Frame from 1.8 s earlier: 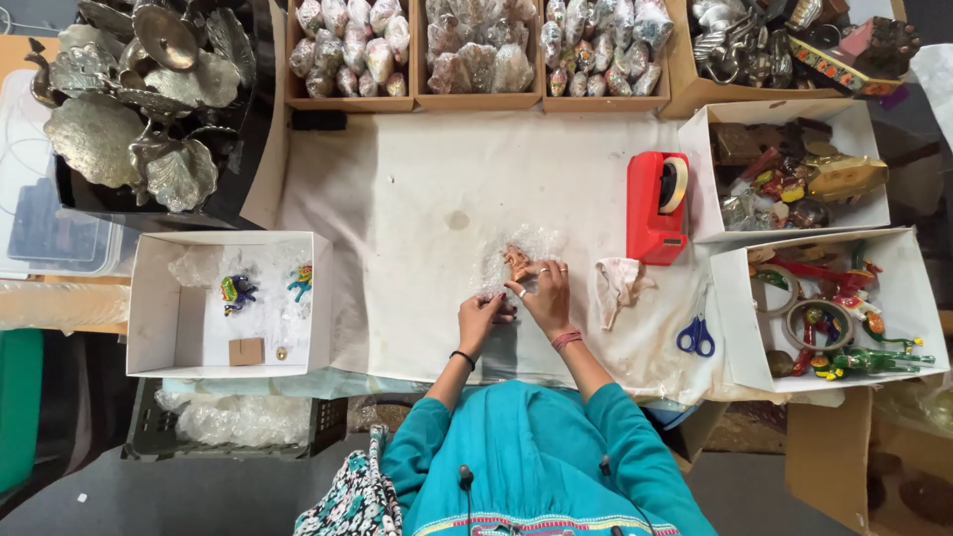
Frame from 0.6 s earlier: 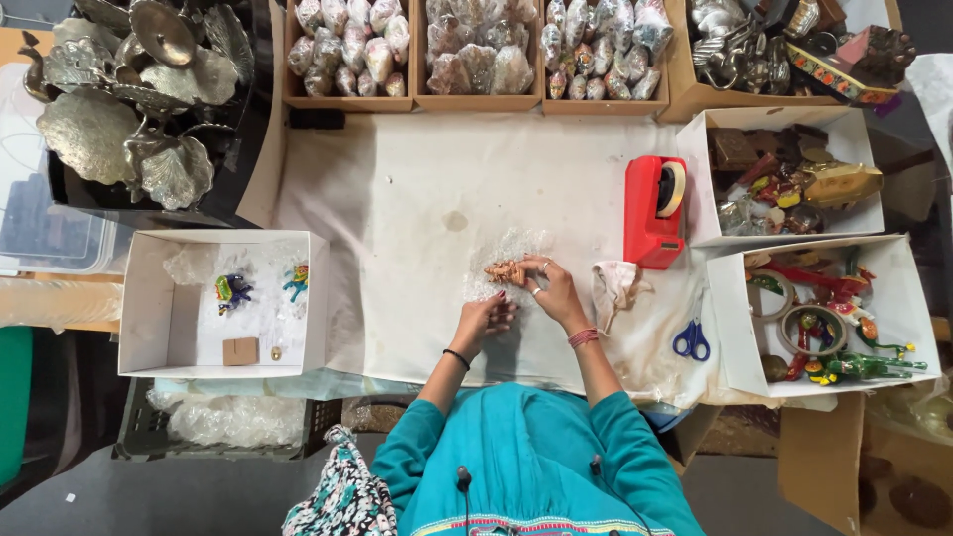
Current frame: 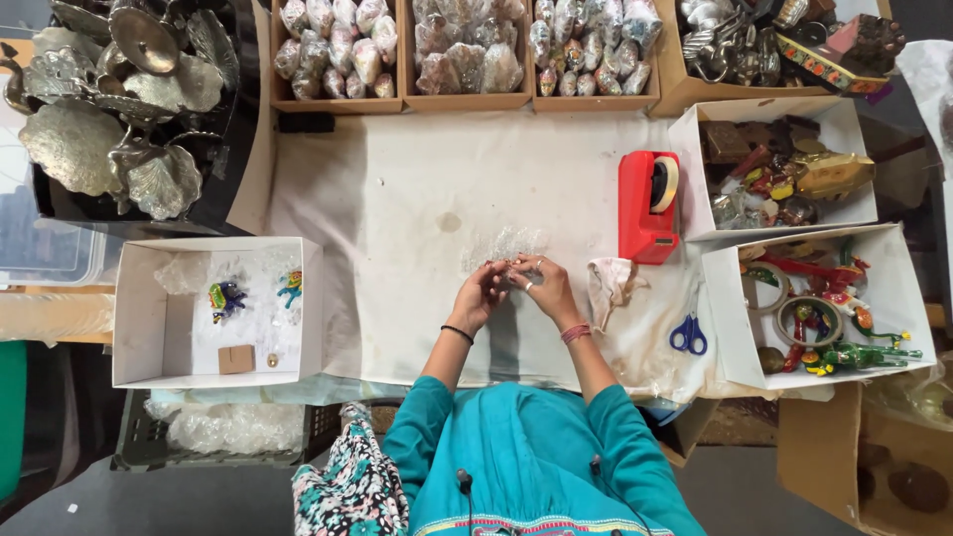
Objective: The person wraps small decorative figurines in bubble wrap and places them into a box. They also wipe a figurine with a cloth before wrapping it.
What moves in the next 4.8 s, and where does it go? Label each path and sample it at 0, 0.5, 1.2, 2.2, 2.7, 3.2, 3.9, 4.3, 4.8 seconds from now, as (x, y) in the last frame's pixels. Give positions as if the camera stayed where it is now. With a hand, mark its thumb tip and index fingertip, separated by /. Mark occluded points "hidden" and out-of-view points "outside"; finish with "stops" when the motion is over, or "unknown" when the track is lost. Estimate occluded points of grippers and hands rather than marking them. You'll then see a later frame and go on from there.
small orange-brown figurine: (505, 274) (500, 273) (506, 271) (501, 267) (504, 269) (502, 268) (500, 251) (476, 214) (474, 224)
clear bubble wrap sheet: (505, 255) (497, 257) (499, 258) (497, 254) (493, 268) (499, 268) (491, 240) (468, 204) (469, 213)
left hand: (491, 264)/(502, 264) (433, 262)/(435, 257) (504, 308)/(508, 270) (504, 306)/(508, 266) (505, 299)/(505, 270) (491, 290)/(487, 259) (480, 268)/(468, 251) (477, 222)/(487, 211) (474, 230)/(484, 218)
right hand: (512, 276)/(515, 265) (512, 268)/(516, 268) (516, 267)/(517, 264) (513, 243)/(527, 216) (513, 277)/(512, 272) (513, 285)/(509, 276) (506, 263)/(511, 252) (507, 213)/(501, 210) (513, 220)/(508, 217)

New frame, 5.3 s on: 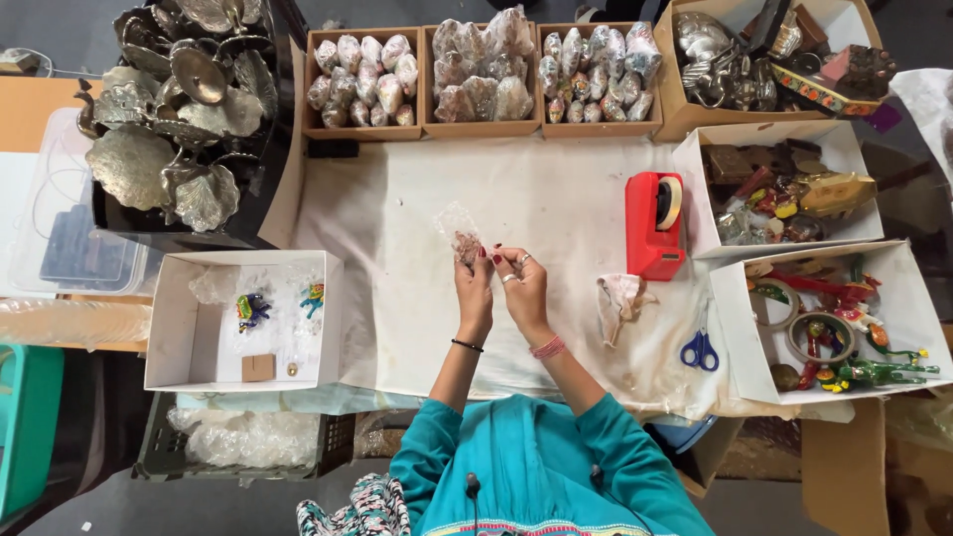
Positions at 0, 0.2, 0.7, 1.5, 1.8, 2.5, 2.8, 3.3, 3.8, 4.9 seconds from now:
small orange-brown figurine: (469, 249) (471, 251) (470, 247) (472, 247) (476, 249) (480, 257) (481, 258) (483, 264) (490, 267) (495, 263)
clear bubble wrap sheet: (463, 238) (465, 239) (465, 239) (466, 240) (470, 246) (474, 254) (470, 251) (480, 259) (489, 261) (489, 255)
left hand: (482, 251)/(483, 243) (474, 257)/(480, 249) (480, 253)/(483, 244) (470, 252)/(478, 240) (468, 248)/(478, 238) (462, 249)/(478, 244) (470, 250)/(477, 243) (467, 251)/(486, 246) (478, 255)/(495, 250) (487, 254)/(505, 258)
right hand: (498, 256)/(494, 252) (498, 257)/(493, 255) (490, 266)/(485, 255) (490, 285)/(479, 272) (532, 251)/(514, 249) (526, 259)/(506, 264) (504, 271)/(508, 268) (500, 281)/(506, 261) (503, 280)/(501, 272) (502, 274)/(517, 265)

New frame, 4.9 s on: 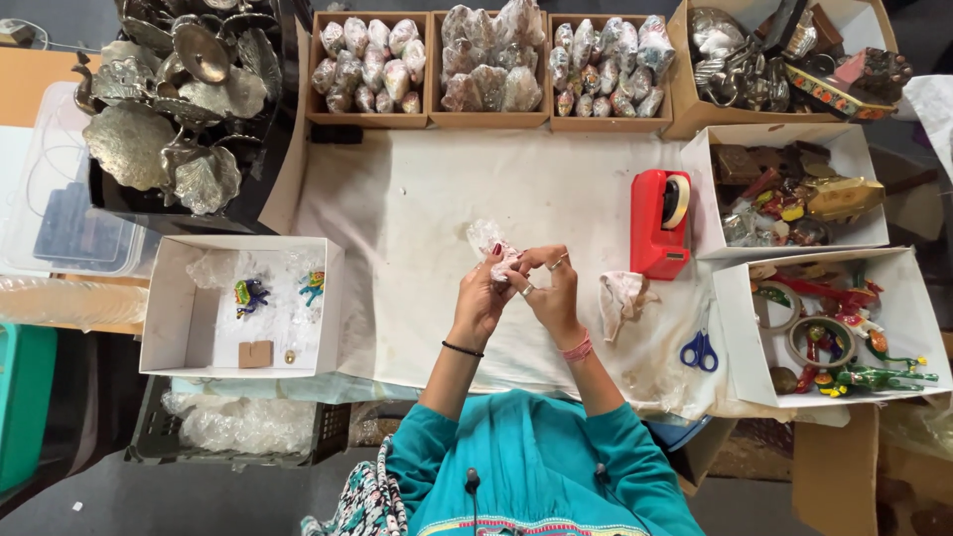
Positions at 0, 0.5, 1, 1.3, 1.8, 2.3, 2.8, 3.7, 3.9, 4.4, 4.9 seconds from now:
small orange-brown figurine: (500, 261) (508, 264) (503, 251) (506, 255) (510, 259) (498, 264) (507, 268) (511, 272) (517, 273) (525, 272) (527, 276)
clear bubble wrap sheet: (494, 252) (507, 248) (497, 240) (500, 245) (506, 251) (494, 256) (502, 261) (507, 265) (512, 265) (523, 260) (528, 260)
left hand: (493, 251)/(510, 255) (507, 257)/(521, 261) (503, 253)/(509, 251) (500, 256)/(511, 256) (510, 276)/(518, 262) (495, 274)/(507, 261) (505, 280)/(514, 264) (511, 279)/(521, 266) (513, 280)/(524, 268) (519, 285)/(531, 278) (516, 288)/(530, 282)
right hand: (508, 272)/(524, 263) (512, 283)/(504, 278) (510, 272)/(521, 261) (516, 273)/(527, 253) (537, 265)/(534, 250) (705, 262)/(705, 262) (688, 247)/(685, 249) (625, 287)/(623, 284) (593, 281)/(591, 277) (531, 292)/(535, 286) (524, 295)/(534, 287)

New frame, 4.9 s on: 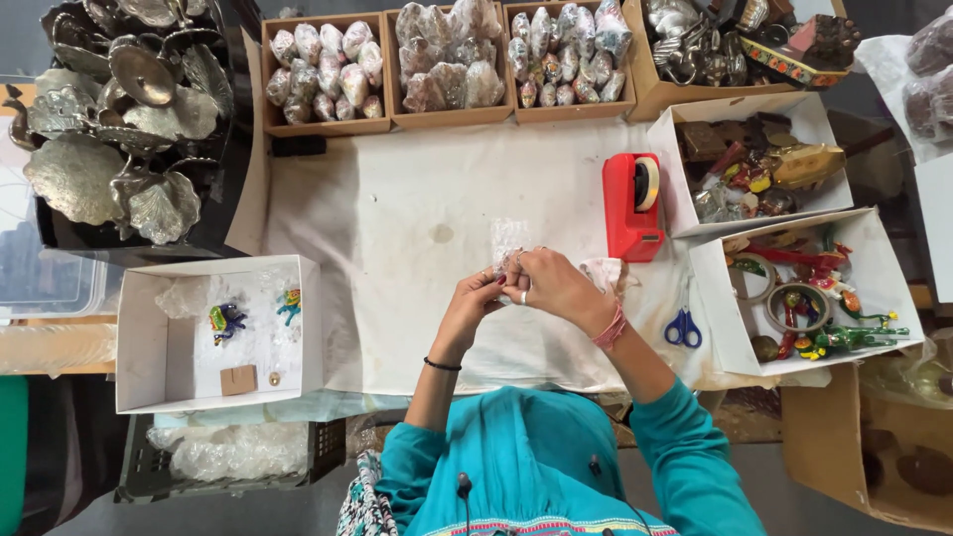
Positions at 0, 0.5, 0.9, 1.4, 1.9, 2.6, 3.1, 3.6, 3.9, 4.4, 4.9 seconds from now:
small orange-brown figurine: (509, 271) (517, 278) (515, 275) (510, 276) (512, 279) (510, 283) (506, 281) (508, 281) (512, 284) (512, 294) (513, 302)
clear bubble wrap sheet: (509, 255) (517, 264) (512, 261) (514, 260) (509, 272) (503, 271) (503, 270) (503, 271) (511, 276) (511, 289) (513, 297)
left hand: (500, 283)/(513, 276) (513, 293)/(523, 284) (507, 289)/(518, 275) (508, 273)/(511, 260) (481, 269)/(513, 262) (496, 275)/(515, 261) (500, 275)/(510, 257) (507, 291)/(516, 262) (511, 295)/(521, 262) (508, 284)/(518, 273) (503, 287)/(520, 287)
right hand: (509, 291)/(517, 282) (523, 290)/(533, 269) (571, 242)/(581, 236) (510, 288)/(506, 285) (510, 296)/(504, 289) (513, 281)/(529, 265) (514, 282)/(518, 280) (520, 279)/(516, 274) (524, 277)/(551, 249) (521, 281)/(524, 275) (523, 282)/(537, 271)

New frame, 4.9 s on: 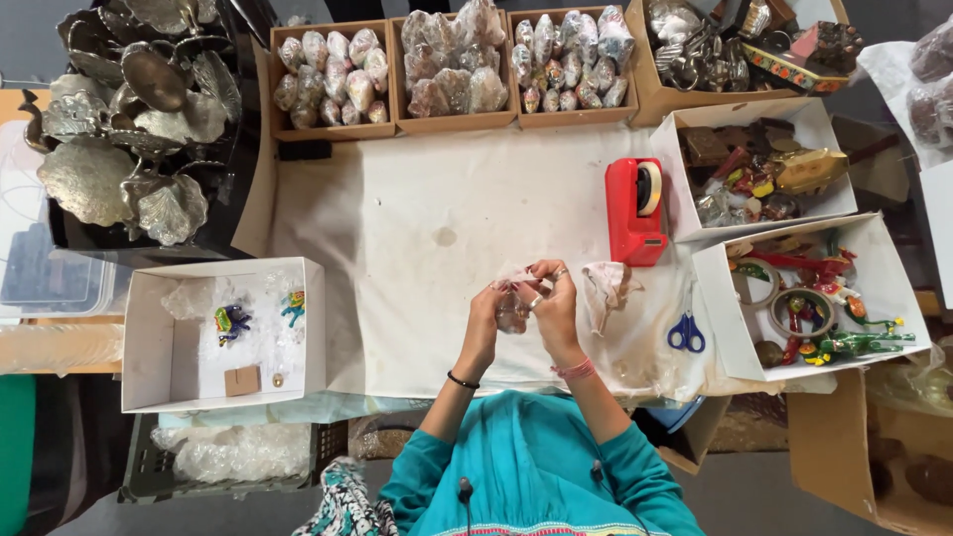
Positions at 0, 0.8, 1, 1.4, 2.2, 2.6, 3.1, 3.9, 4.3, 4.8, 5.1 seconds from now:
small orange-brown figurine: (512, 304) (523, 307) (524, 305) (519, 310) (512, 299) (503, 291) (491, 285) stops
clear bubble wrap sheet: (512, 299) (526, 300) (527, 299) (522, 304) (515, 294) (503, 287) (491, 281) stops
left hand: (502, 289)/(519, 289) (519, 302)/(533, 288) (514, 297)/(531, 281) (510, 289)/(527, 292) (502, 286)/(508, 285) (496, 284)/(499, 267) (482, 280)/(491, 270) (484, 279)/(489, 267) (488, 281)/(491, 268) (491, 284)/(494, 269) (493, 286)/(498, 268)
right hand: (522, 284)/(536, 273) (538, 275)/(543, 266) (540, 275)/(542, 255) (528, 285)/(535, 259) (518, 281)/(514, 272) (513, 290)/(508, 277) (498, 311)/(493, 285) (661, 224)/(665, 228) (655, 251)/(653, 252) (652, 246)/(650, 251) (622, 272)/(620, 269)

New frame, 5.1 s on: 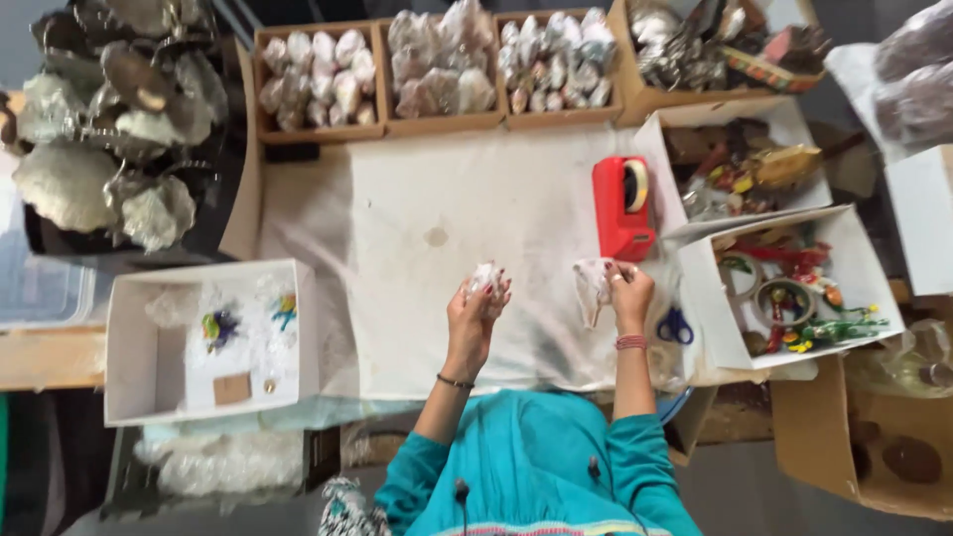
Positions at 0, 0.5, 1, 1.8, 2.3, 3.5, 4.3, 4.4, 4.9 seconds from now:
small orange-brown figurine: (485, 287) (493, 292) (496, 296) (491, 301) (485, 300) (507, 266) (506, 196) (508, 188) (479, 126)
clear bubble wrap sheet: (485, 286) (493, 290) (496, 294) (491, 300) (485, 298) (507, 266) (506, 196) (508, 188) (479, 126)
left hand: (485, 285)/(488, 266) (504, 300)/(496, 272) (508, 304)/(499, 276) (491, 295)/(492, 282) (476, 291)/(490, 279) (502, 284)/(506, 266) (493, 207)/(498, 196) (480, 205)/(479, 188) (451, 279)/(425, 259)
right hand: (609, 266)/(607, 264) (518, 292)/(513, 289) (517, 297)/(519, 274) (501, 304)/(509, 294) (502, 318)/(504, 294) (517, 295)/(518, 271) (506, 222)/(508, 193) (508, 211)/(508, 187) (474, 136)/(473, 119)

